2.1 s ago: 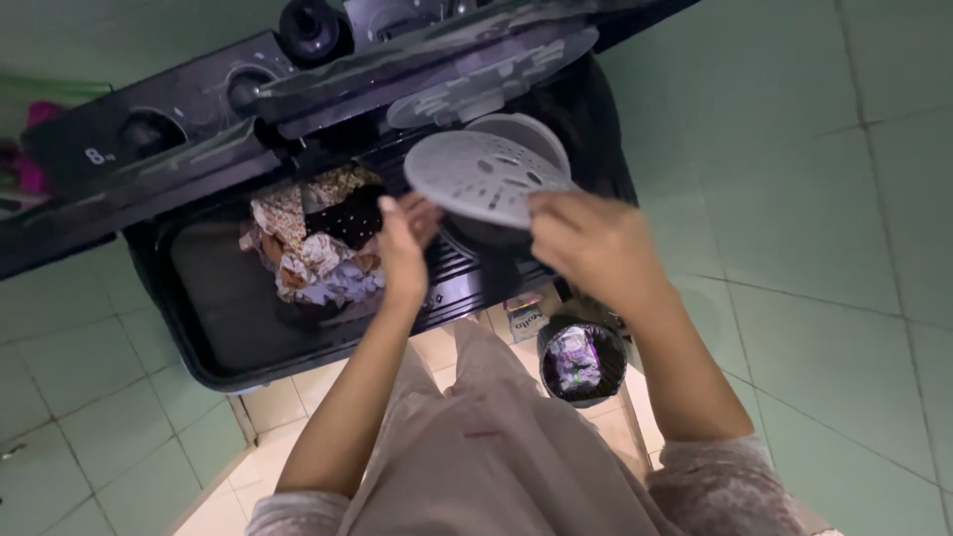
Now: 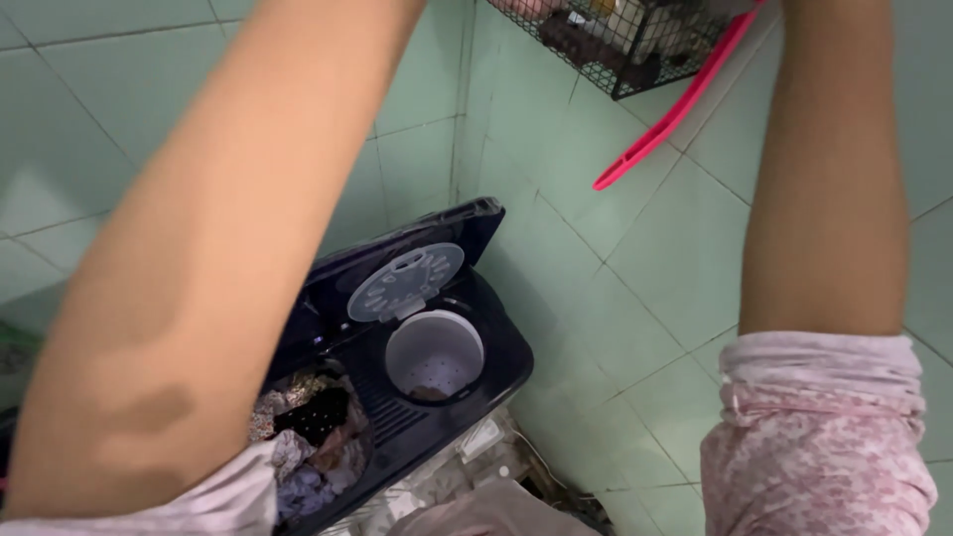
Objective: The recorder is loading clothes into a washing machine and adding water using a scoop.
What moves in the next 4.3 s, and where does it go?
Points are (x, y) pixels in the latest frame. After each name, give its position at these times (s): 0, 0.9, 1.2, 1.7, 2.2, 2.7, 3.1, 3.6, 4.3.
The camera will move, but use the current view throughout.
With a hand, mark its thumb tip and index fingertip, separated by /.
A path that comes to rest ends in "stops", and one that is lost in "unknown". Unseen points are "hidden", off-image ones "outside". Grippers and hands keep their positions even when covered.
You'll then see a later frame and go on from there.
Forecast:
small beige cloth: (429, 393) (429, 393) (429, 393) (429, 393) (429, 393) (397, 384) (393, 392) (374, 377) (288, 374)

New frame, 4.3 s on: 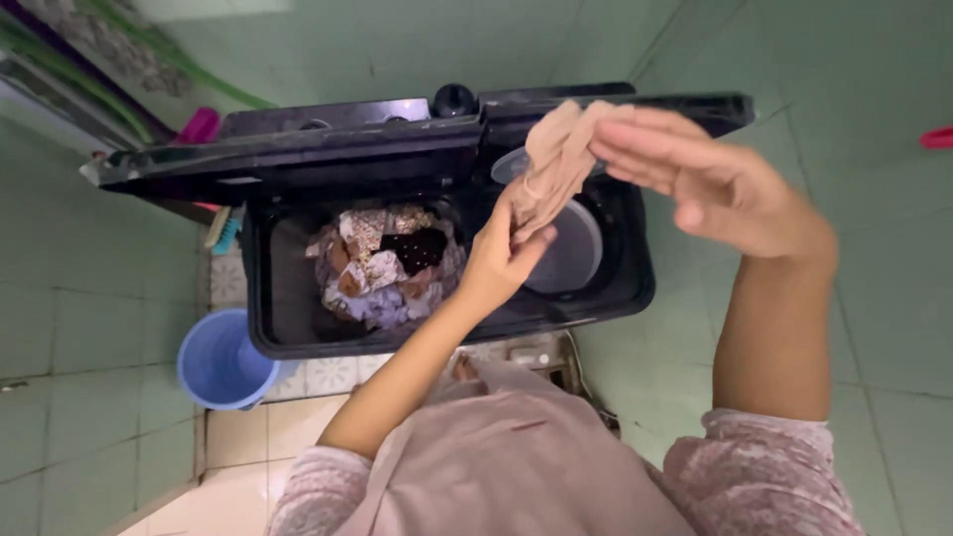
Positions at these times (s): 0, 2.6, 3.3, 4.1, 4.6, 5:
left hand: (546, 242)/(518, 182) (423, 311)/(428, 293) (221, 428)/(224, 407) (40, 489)/(30, 472) outside outside
right hand: (675, 215)/(614, 138) (931, 241)/(918, 236) (308, 338)/(304, 335) (85, 418)/(81, 407) outside outside

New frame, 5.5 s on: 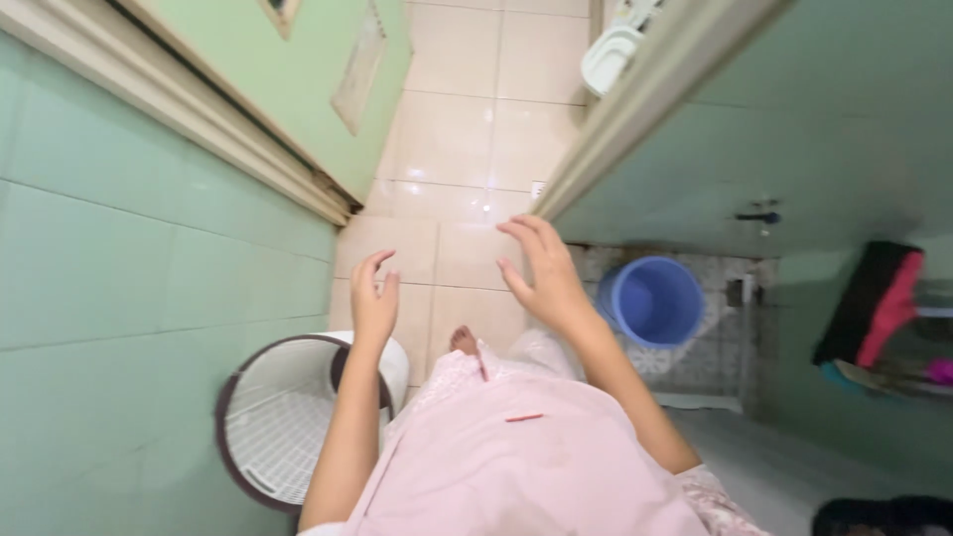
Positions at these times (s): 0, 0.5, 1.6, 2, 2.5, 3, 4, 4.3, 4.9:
light blue water scoop: hidden hidden (672, 530) (672, 530) (672, 530) (672, 530) (680, 387) (731, 481) outside
left hand: (393, 276)/(388, 256) (426, 227)/(422, 200) (551, 343)/(564, 311) (540, 492)/(568, 472) (541, 478)/(575, 464) (554, 475)/(572, 461) (580, 418)/(604, 404) (566, 434)/(583, 422) (555, 398)/(584, 394)
right hand: (504, 264)/(504, 227) (518, 210)/(539, 166) (639, 425)/(692, 409) outside (578, 516)/(604, 519) (574, 457)/(579, 458) (579, 363)/(593, 365) (603, 402)/(593, 405) outside

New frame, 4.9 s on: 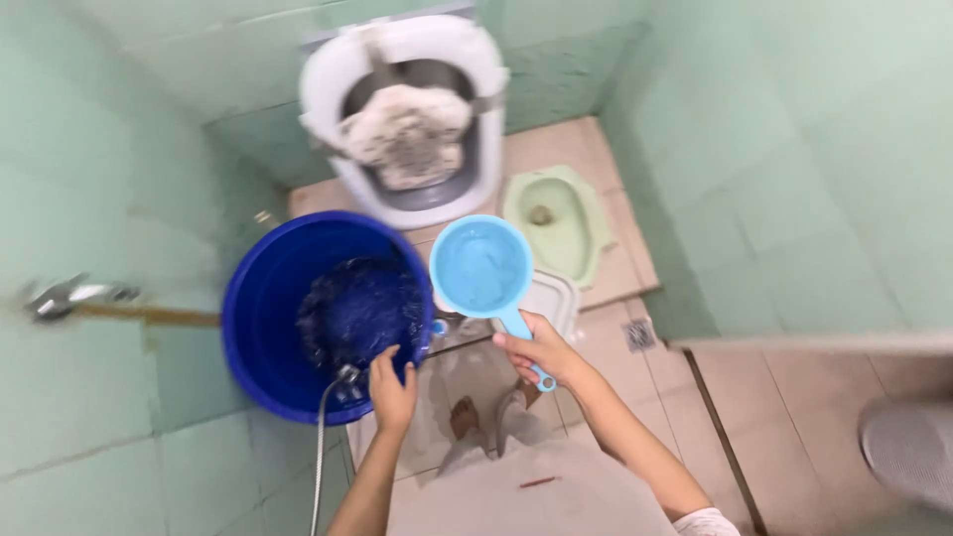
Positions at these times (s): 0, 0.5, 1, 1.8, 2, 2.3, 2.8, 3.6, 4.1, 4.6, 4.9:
light blue water scoop: (482, 270) (515, 339) (122, 292) hidden hidden hidden hidden hidden hidden hidden hidden
left hand: (411, 364)/(395, 345) (362, 329)/(345, 311) (376, 219)/(373, 202) (365, 230)/(396, 221) (318, 151)/(350, 142) outside outside outside outside outside outside
right hand: (497, 339)/(499, 333) (522, 354)/(522, 327) (440, 301)/(450, 286) (571, 436)/(598, 433) (593, 409)/(613, 404) (553, 152)/(569, 154) outside unknown

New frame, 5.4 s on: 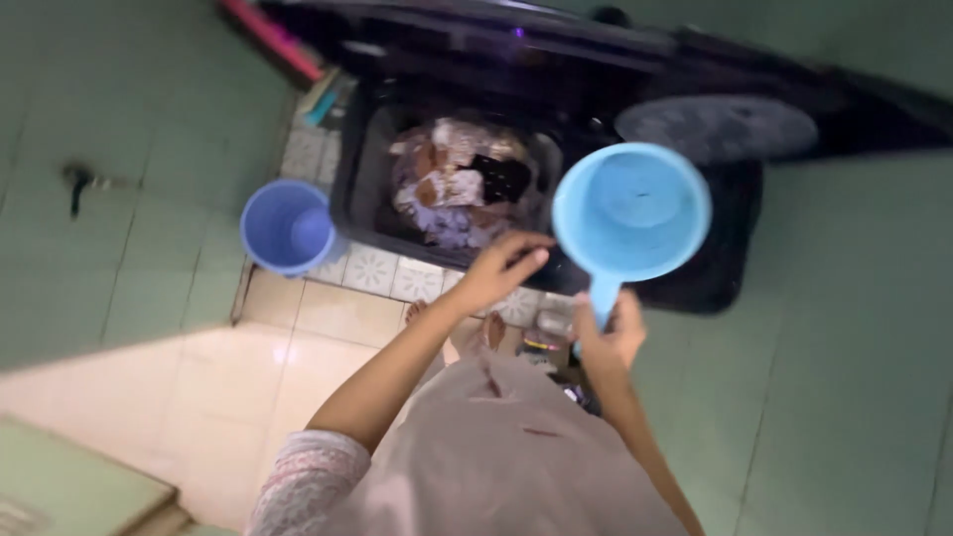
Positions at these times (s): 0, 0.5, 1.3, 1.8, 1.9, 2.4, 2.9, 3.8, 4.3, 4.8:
light blue water scoop: (630, 214) outside outside outside outside outside outside hidden hidden hidden
left hand: (540, 259)/(544, 244) (216, 395)/(241, 382) outside outside outside outside outside (40, 365)/(40, 344) (344, 248)/(341, 224) (359, 199)/(365, 184)
right hand: (583, 299)/(592, 306) (240, 406)/(251, 405) outside outside outside outside outside (131, 322)/(131, 306) (377, 300)/(383, 290) (414, 307)/(417, 293)

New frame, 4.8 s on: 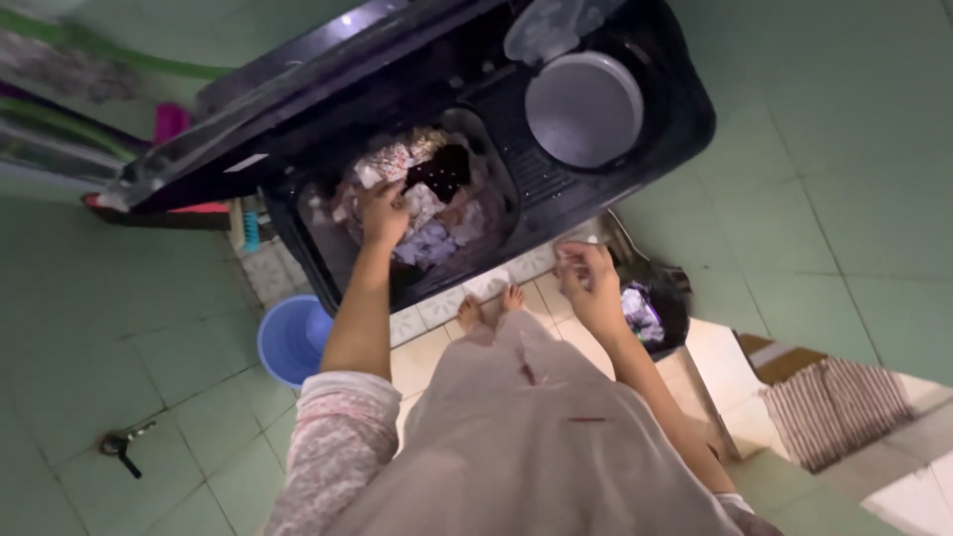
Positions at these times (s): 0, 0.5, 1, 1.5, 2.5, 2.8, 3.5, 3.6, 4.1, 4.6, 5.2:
yellow cloth with purple flowers: (427, 143) (427, 143) (427, 143) (454, 179) (562, 115) (650, 108) (576, 140) stops
white and orange patterned cloth: (387, 161) (387, 161) (387, 161) (387, 161) (387, 161) (387, 161) (387, 161) (387, 161) (427, 148) (424, 158) (449, 182)
left hand: (407, 198)/(403, 179) (415, 202)/(416, 194) (421, 216)/(418, 205) (392, 215)/(389, 195) (492, 185)/(484, 146) (457, 150)/(467, 153) (505, 171)/(510, 153) (455, 183)/(455, 167) (423, 166)/(396, 138) (418, 162)/(411, 152) (393, 175)/(388, 167)
right hand: (567, 265)/(563, 247) (521, 234)/(517, 216) (432, 208)/(421, 180) (449, 179)/(440, 159) (602, 62)/(595, 38) outside (698, 125)/(705, 81) (678, 128)/(681, 88) (553, 179)/(541, 145) (538, 192)/(530, 164) (483, 185)/(476, 144)

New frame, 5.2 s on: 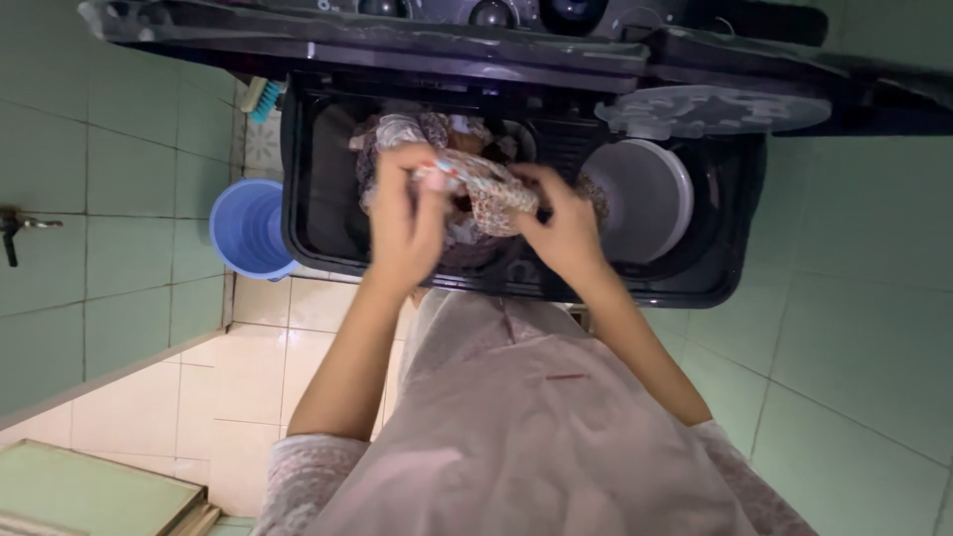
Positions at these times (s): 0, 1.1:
white and orange patterned cloth: (479, 191) (746, 212)
left hand: (441, 174)/(438, 163) (687, 215)/(703, 176)
right hand: (512, 208)/(520, 169) (764, 226)/(815, 199)

